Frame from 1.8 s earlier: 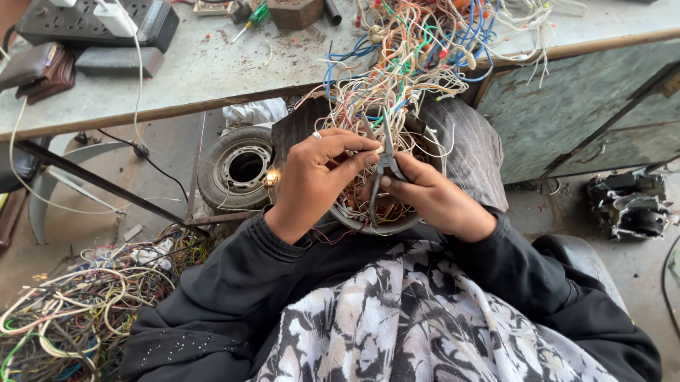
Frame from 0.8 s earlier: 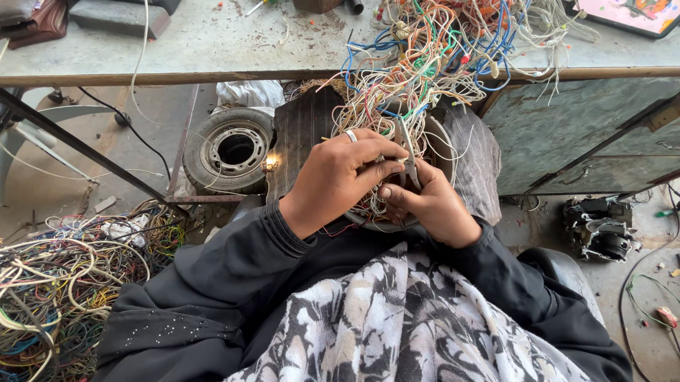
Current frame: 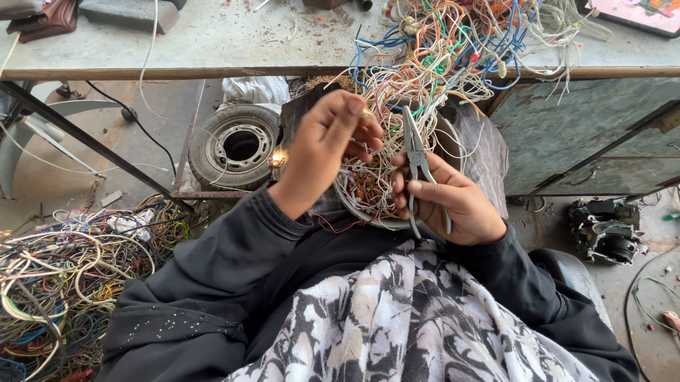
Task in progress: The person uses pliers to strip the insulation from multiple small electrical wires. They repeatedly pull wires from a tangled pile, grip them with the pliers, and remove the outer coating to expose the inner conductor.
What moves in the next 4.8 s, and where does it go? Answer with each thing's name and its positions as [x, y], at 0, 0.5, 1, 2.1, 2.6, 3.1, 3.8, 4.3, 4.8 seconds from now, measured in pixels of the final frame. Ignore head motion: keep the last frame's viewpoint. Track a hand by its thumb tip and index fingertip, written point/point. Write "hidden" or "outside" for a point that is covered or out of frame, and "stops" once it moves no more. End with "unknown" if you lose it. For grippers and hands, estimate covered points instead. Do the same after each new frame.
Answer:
metal long-nose pliers: [418, 161] [522, 140] [582, 120] [589, 107] [489, 138] [378, 228] [366, 237] [372, 249] [382, 229]
tangled bunch of multicoloured wires: [427, 64] [427, 64] [427, 64] [469, 60] [468, 53] [441, 61] [454, 64] stops
twisted white wire: hidden hidden hidden [415, 67] [408, 57] [366, 76] hidden hidden hidden
left hand: [358, 109]/[372, 117] [376, 174]/[368, 164] [471, 179]/[468, 125] [445, 66]/[452, 55] [431, 68]/[432, 63] [378, 90]/[367, 74] [429, 141]/[429, 132] [435, 182]/[444, 142] [453, 143]/[460, 126]
right hand: [416, 184]/[395, 159] [512, 166]/[500, 122] [580, 142]/[561, 93] [564, 166]/[546, 98] [513, 140]/[460, 129] [398, 229]/[355, 229] [393, 248]/[383, 244] [397, 258]/[380, 256] [406, 238]/[386, 235]

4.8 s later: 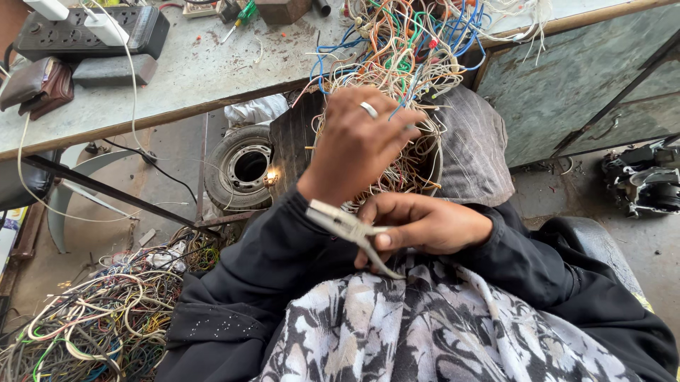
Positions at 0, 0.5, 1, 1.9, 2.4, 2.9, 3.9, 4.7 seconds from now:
metal long-nose pliers: [358, 232] [387, 155] [391, 145] [399, 139] [404, 145] [396, 140] [397, 135] [407, 139]
tangled bunch of multicoloured wires: [398, 58] [404, 48] [406, 43] [401, 47] stops
twisted white wire: hidden [367, 87] [375, 87] [391, 117] [398, 122] [387, 115] [385, 113] [400, 125]
left hand: [415, 135]/[418, 117] [365, 88]/[358, 79] [362, 86]/[358, 83] [385, 119]/[384, 114] [388, 124]/[389, 116] [378, 112]/[379, 105] [379, 110]/[373, 103] [390, 124]/[393, 115]
right hand: [382, 238]/[365, 237] [405, 170]/[392, 164] [410, 161]/[398, 154] [418, 149]/[396, 145] [400, 156]/[390, 171] [403, 156]/[403, 151] [410, 179]/[410, 147] [412, 156]/[407, 143]

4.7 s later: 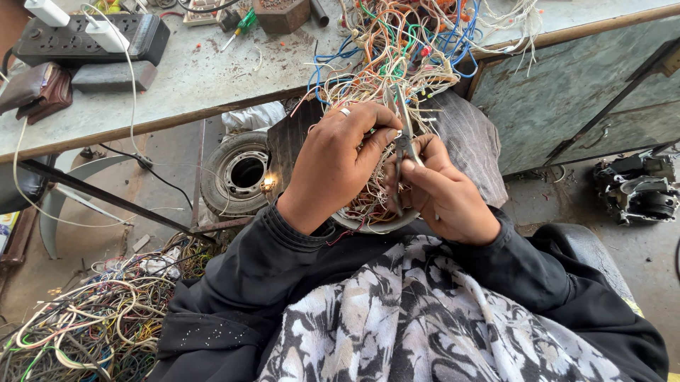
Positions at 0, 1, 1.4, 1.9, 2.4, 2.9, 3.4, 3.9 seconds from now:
metal long-nose pliers: [405, 146] [406, 147] [398, 158] [404, 155] [415, 161] [414, 154] [411, 151] [410, 159]
twisted white wire: [398, 133] [365, 93] [390, 106] [400, 124] [410, 125] [413, 123] [413, 120] [410, 131]
left hand: [388, 132]/[391, 123] [359, 101]/[360, 87] [376, 113]/[376, 104] [386, 125]/[386, 115] [388, 137]/[403, 109] [391, 139]/[396, 126] [390, 143]/[397, 130] [389, 148]/[398, 132]
right hand: [410, 163]/[405, 151] [410, 176]/[403, 159] [405, 182]/[386, 162] [410, 184]/[396, 154] [424, 176]/[404, 165] [429, 176]/[399, 155] [426, 165]/[398, 144] [414, 175]/[401, 194]

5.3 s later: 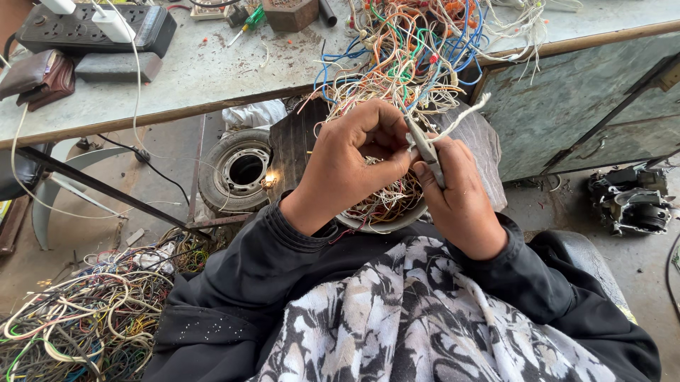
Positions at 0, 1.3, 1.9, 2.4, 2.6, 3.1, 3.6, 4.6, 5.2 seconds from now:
metal long-nose pliers: [428, 154] [413, 166] [426, 155] [432, 147] [418, 150] [408, 154] [412, 152] [412, 154] [419, 146]
twisted white wire: [452, 125] [414, 131] [407, 149] [386, 99] [401, 114] [406, 127] [408, 130] [406, 126] [405, 122]
left hand: [409, 154]/[406, 134] [397, 155]/[418, 137] [401, 158]/[416, 141] [382, 116]/[382, 92] [388, 119]/[386, 109] [398, 130]/[397, 117] [402, 151]/[402, 138] [396, 129]/[392, 116] [396, 127]/[387, 114]
right hand: [416, 165]/[419, 140] [420, 190]/[396, 156] [440, 173]/[408, 161] [441, 163]/[411, 140] [423, 168]/[404, 137] [407, 174]/[402, 135] [412, 169]/[414, 131] [406, 211]/[405, 132] [414, 187]/[424, 152]

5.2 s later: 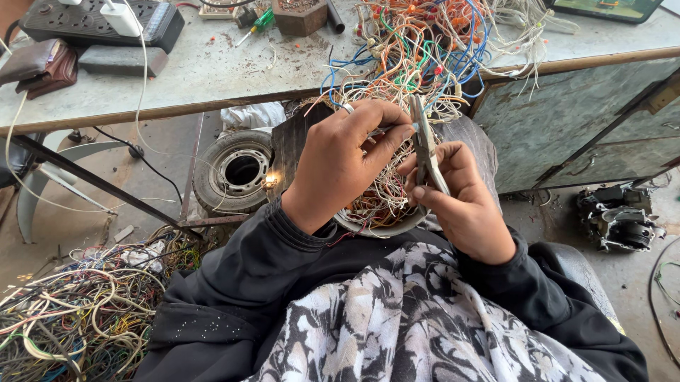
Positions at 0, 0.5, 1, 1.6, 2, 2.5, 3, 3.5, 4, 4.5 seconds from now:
metal long-nose pliers: [425, 152] [418, 139] [417, 137] [424, 132] [429, 138] [420, 151] [414, 152] [429, 144] [428, 142] [420, 144]
twisted white wire: [414, 127] [402, 98] [399, 95] [377, 113] [394, 106] [395, 91] [391, 90] [416, 118] [407, 100] [398, 85]
left hand: [407, 131]/[399, 118] [388, 126]/[404, 105] [394, 114]/[399, 99] [374, 114]/[369, 106] [381, 116]/[378, 108] [381, 113]/[381, 86] [376, 110]/[378, 94] [408, 133]/[406, 122] [398, 124]/[397, 97] [385, 111]/[381, 83]
right hand: [418, 192]/[429, 158] [427, 200]/[428, 143] [425, 201]/[426, 143] [433, 193]/[432, 143] [420, 191]/[438, 145] [418, 192]/[433, 153] [412, 198]/[426, 155] [417, 191]/[440, 150] [420, 191]/[439, 148] [421, 188]/[434, 151]

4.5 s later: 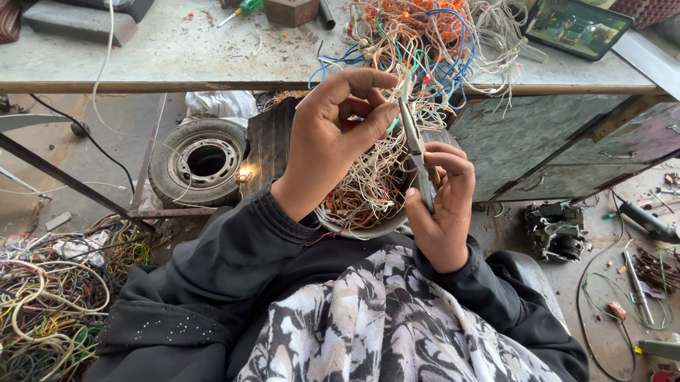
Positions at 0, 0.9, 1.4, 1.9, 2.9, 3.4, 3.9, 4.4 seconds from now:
metal long-nose pliers: [416, 149] [428, 143] [423, 146] [433, 146] [425, 150] [418, 147] [416, 146] [412, 147]
twisted white wire: [405, 88] [398, 89] [407, 94] [417, 124] [414, 124] [411, 134] [407, 129] [408, 135]
left hand: [393, 112]/[392, 83] [395, 118]/[386, 77] [396, 120]/[396, 81] [411, 146]/[422, 77] [406, 129]/[410, 113] [403, 134]/[404, 126] [398, 128]/[397, 122] [400, 131]/[397, 125]
right hand: [412, 191]/[431, 156] [422, 186]/[444, 150] [421, 186]/[440, 154] [423, 178]/[448, 151] [418, 179]/[433, 156] [414, 180]/[425, 152] [410, 181]/[425, 154] [410, 180]/[418, 156]

